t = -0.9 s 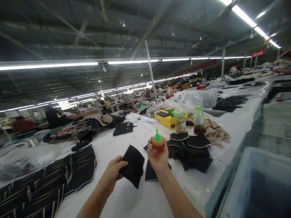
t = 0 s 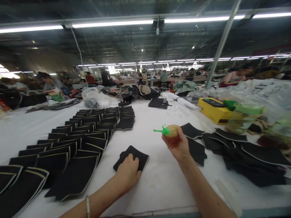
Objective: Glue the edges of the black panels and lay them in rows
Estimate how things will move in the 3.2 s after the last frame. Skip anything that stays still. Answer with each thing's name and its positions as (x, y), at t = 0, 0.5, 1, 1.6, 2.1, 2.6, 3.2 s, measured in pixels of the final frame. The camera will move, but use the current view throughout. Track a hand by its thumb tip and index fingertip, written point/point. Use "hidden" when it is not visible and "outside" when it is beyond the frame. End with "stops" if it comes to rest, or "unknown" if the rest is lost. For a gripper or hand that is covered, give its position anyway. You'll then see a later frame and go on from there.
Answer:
glue squeeze bottle with green nozzle: (171, 131) (169, 134) (168, 137) (158, 147) (157, 149) (161, 146) (159, 154)
left hand: (138, 171)/(137, 166) (142, 171)/(140, 166) (138, 165)/(140, 165) (137, 159)/(145, 153) (137, 160)/(144, 153) (137, 163)/(142, 155) (136, 164)/(141, 156)
right hand: (176, 128)/(173, 127) (174, 130)/(172, 128) (172, 131)/(169, 129) (153, 150)/(160, 137) (151, 152)/(156, 139) (154, 148)/(161, 138) (155, 151)/(160, 143)

